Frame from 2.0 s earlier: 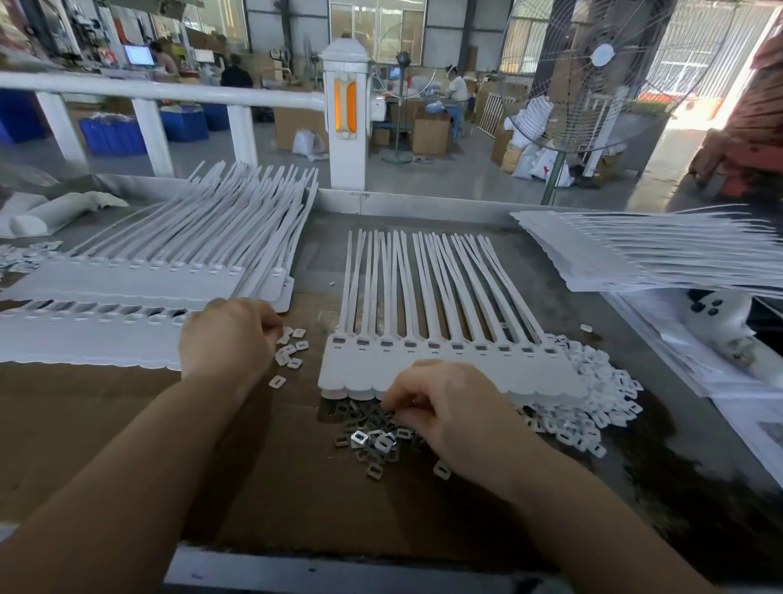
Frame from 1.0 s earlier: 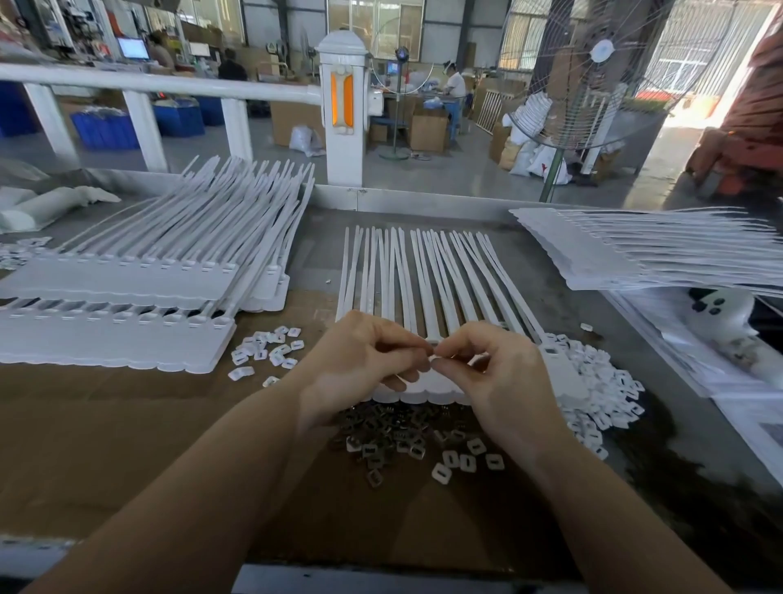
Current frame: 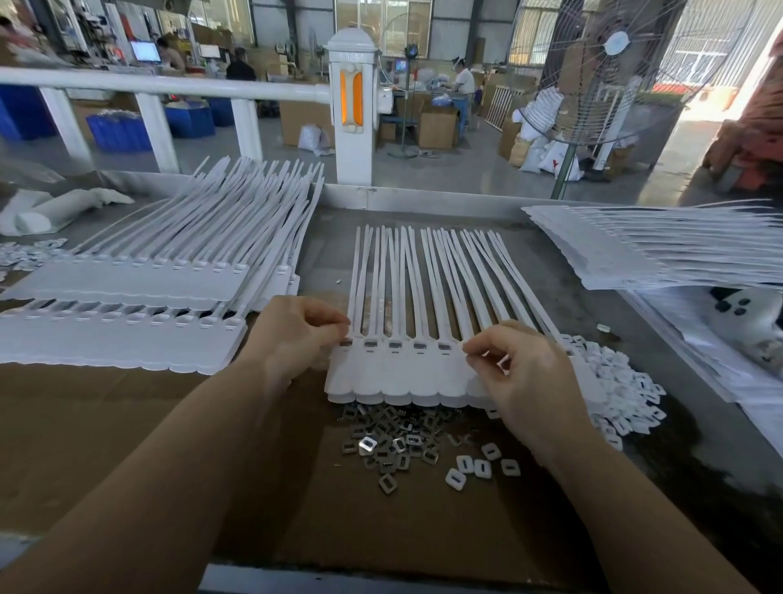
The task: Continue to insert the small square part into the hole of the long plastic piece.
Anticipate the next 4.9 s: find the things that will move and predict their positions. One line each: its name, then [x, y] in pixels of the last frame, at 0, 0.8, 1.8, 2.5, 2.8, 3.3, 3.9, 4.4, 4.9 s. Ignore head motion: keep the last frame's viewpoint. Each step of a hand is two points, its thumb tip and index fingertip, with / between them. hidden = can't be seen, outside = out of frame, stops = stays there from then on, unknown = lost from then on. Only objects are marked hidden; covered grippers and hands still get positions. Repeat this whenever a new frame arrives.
small white square plastic insert: [350, 328] [349, 335] [346, 341] [346, 342] [346, 342] [344, 341] [347, 343] [347, 344] hidden
left hand: [348, 324]/[353, 319] [345, 332]/[351, 333] [337, 335]/[340, 324] [340, 333]/[341, 324] [335, 334]/[341, 324] [336, 333]/[338, 323] [345, 334]/[342, 327] [340, 336]/[345, 330] [348, 350]/[346, 352]
right hand: [471, 353]/[463, 350] [476, 368]/[467, 363] [478, 364]/[475, 364] stops

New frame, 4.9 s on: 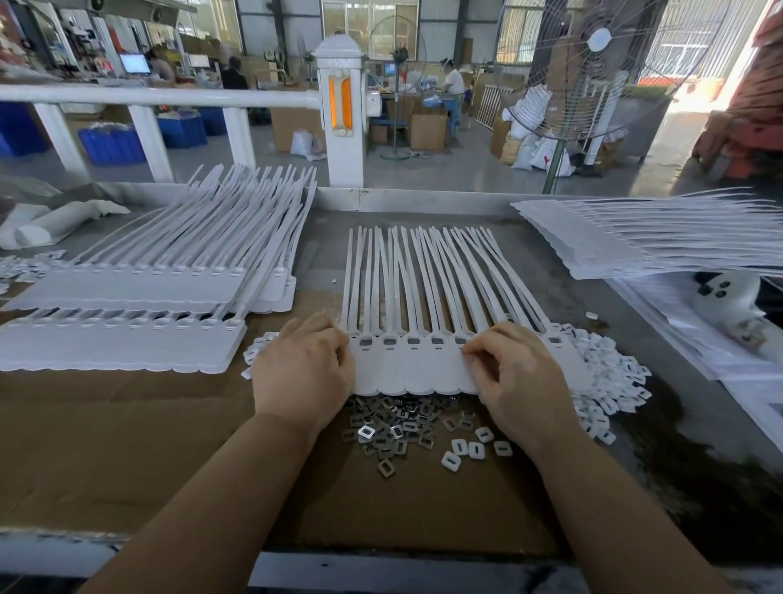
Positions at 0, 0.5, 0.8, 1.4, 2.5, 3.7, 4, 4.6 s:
small white square plastic insert: [451, 462] [451, 462] [451, 462] [451, 462] [451, 462] [367, 331] [370, 333] [366, 339]
left hand: [344, 345]/[343, 348] [339, 333]/[342, 331] [339, 334]/[342, 336] [341, 339]/[341, 342] [443, 411]/[449, 409] [364, 327]/[375, 322] stops

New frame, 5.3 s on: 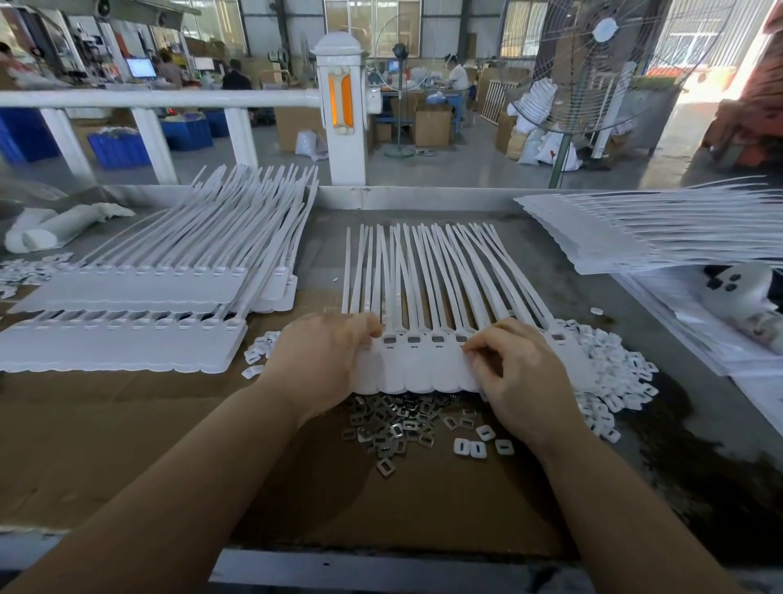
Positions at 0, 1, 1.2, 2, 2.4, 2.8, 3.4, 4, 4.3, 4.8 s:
small white square plastic insert: [478, 449] [419, 348] [381, 318] [391, 337] [389, 338] [388, 335] [390, 338] [390, 338] hidden hidden
small white square plastic insert: [461, 447] [461, 447] [461, 447] [461, 447] [461, 447] [461, 447] [471, 438] [456, 394] [407, 323] [416, 339]
left hand: [360, 336]/[385, 321] [418, 350]/[427, 340] [383, 320]/[384, 317] [394, 327]/[390, 332] [394, 334]/[383, 327] [385, 323]/[394, 322] [480, 432]/[490, 422] [461, 376]/[470, 387] [405, 313]/[414, 315] [415, 324]/[418, 321]

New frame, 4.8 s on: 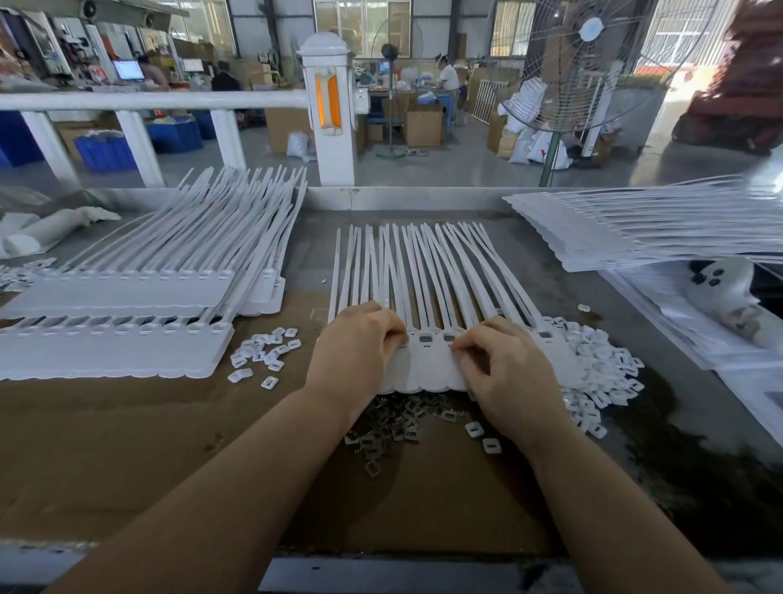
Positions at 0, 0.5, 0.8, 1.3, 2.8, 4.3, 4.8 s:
left hand: [403, 324]/[405, 321] [399, 325]/[406, 323] [399, 324]/[403, 326] [404, 326]/[405, 325] [394, 321]/[403, 323] [385, 325]/[390, 320] [403, 332]/[407, 330]

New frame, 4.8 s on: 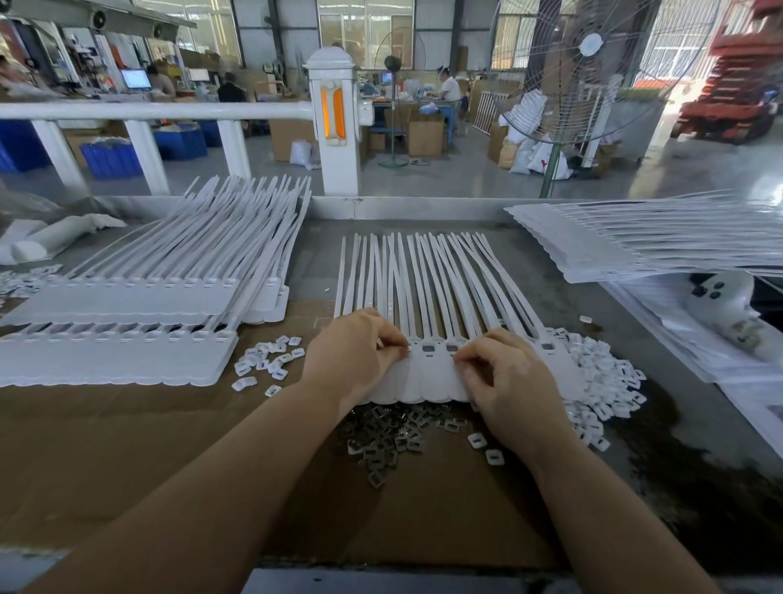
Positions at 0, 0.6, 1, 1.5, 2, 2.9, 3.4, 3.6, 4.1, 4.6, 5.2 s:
left hand: [406, 342]/[410, 340] [406, 337]/[408, 333] [405, 340]/[409, 341] [407, 337]/[410, 334] [392, 327]/[397, 326] [396, 333]/[399, 329] [403, 343]/[404, 338] [398, 334]/[400, 325] [409, 335]/[410, 335] [412, 345]/[409, 343] [404, 335]/[415, 333]
right hand: [460, 357]/[457, 358] [460, 358]/[457, 360] [460, 358]/[456, 359] [461, 358]/[457, 360] [460, 357]/[457, 358] [459, 358]/[457, 360] [461, 358]/[456, 359] [461, 358]/[455, 358] [460, 357]/[455, 357] [460, 357]/[455, 357] [500, 321]/[478, 319]

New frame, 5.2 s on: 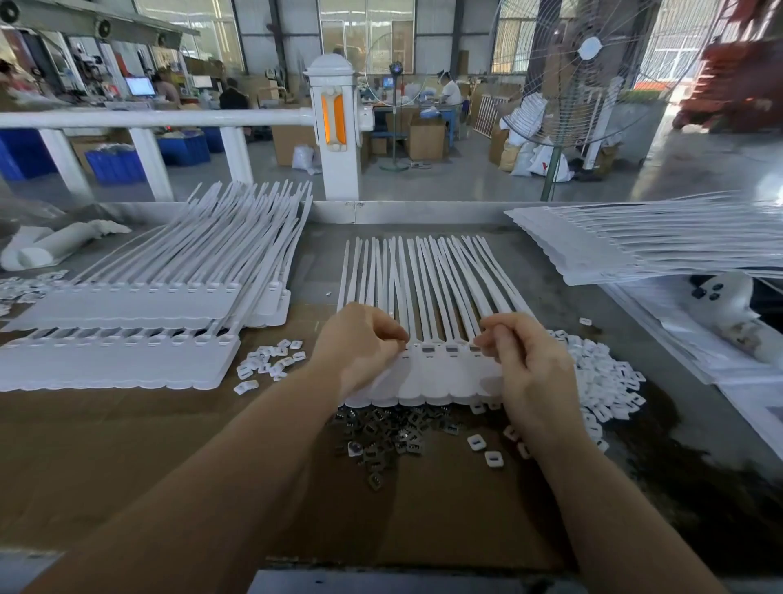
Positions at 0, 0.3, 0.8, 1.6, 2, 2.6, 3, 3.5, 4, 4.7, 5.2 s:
small white square plastic insert: hidden hidden [520, 477] [465, 526] [465, 415] [430, 342] [428, 347] stops
left hand: [404, 338]/[415, 336] [501, 397]/[503, 374] [523, 399]/[533, 386] [476, 526]/[486, 514] [470, 422]/[475, 417] [423, 332]/[435, 332] [425, 331]/[432, 330] [425, 336]/[435, 335] [419, 345]/[440, 335] [418, 345]/[434, 339] [493, 432]/[493, 420]
right hand: [498, 324]/[476, 322] [538, 305]/[513, 297] [536, 306]/[519, 297] [550, 299]/[527, 290] [563, 300]/[534, 296] [509, 341]/[496, 335] [507, 341]/[494, 337] [509, 343]/[496, 338] [508, 345]/[496, 346] stops

